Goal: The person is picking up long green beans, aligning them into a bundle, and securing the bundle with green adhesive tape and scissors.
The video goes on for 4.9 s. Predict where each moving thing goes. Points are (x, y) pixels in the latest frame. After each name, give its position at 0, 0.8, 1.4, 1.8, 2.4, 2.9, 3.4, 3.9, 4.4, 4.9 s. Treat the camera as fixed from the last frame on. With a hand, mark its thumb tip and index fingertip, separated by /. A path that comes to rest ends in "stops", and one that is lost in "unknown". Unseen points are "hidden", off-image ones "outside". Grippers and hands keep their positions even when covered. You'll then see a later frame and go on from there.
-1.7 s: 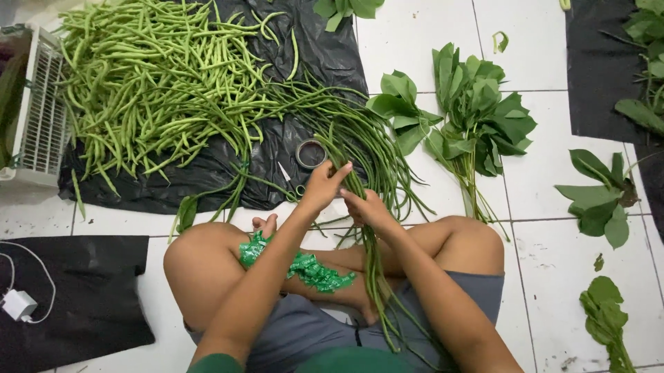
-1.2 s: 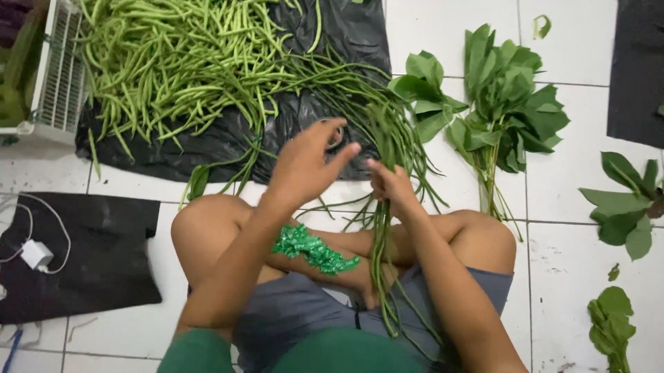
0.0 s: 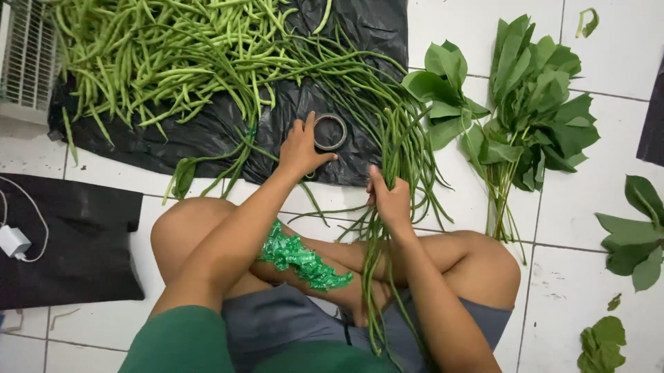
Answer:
bundle of long green beans: (380, 218) (388, 219) (392, 224) (393, 224) (397, 227) (395, 226) (405, 230) (406, 249) (401, 251) (395, 248)
roll of green tape: (329, 132) (370, 156) (372, 165) (379, 164) (386, 177) (377, 198) (382, 171) (378, 175) (381, 169) (381, 167)
left hand: (334, 156)/(310, 116) (360, 165)/(355, 159) (361, 175)/(356, 155) (358, 166)/(354, 157) (371, 182)/(375, 156) (375, 229)/(394, 162) (385, 201)/(385, 147) (382, 202)/(390, 154) (390, 196)/(391, 144) (381, 192)/(388, 145)
right hand: (373, 167)/(369, 193) (393, 161)/(381, 166) (392, 162)/(390, 175) (406, 161)/(398, 165) (414, 164)/(390, 177) (395, 166)/(387, 176) (413, 171)/(410, 184) (382, 191)/(399, 171) (381, 193)/(390, 187) (380, 186)/(400, 181)

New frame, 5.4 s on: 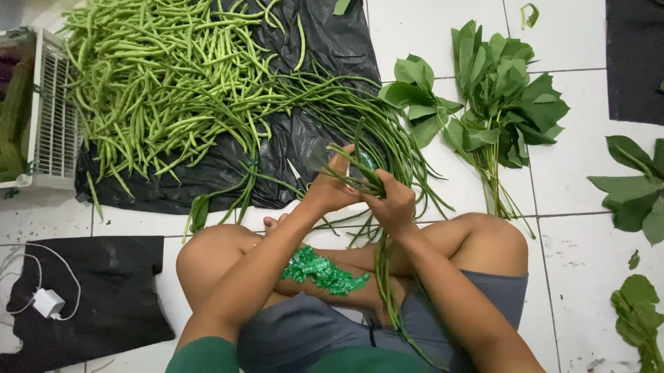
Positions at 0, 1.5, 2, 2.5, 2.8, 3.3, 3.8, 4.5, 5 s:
roll of green tape: (360, 166) (355, 170) (351, 173) (355, 174) (356, 174) (360, 176) (355, 172) (350, 175) (354, 177)
left hand: (370, 193)/(360, 147) (371, 195)/(354, 152) (365, 192)/(357, 157) (379, 189)/(350, 152) (377, 190)/(353, 150) (378, 189)/(362, 160) (372, 186)/(356, 156) (365, 190)/(352, 160) (366, 191)/(353, 166)
right hand: (358, 181)/(374, 176) (369, 181)/(370, 172) (360, 183)/(371, 170) (368, 181)/(375, 174) (367, 182)/(375, 177) (382, 178)/(382, 185) (373, 169)/(373, 172) (373, 182)/(371, 170) (373, 177)/(368, 181)

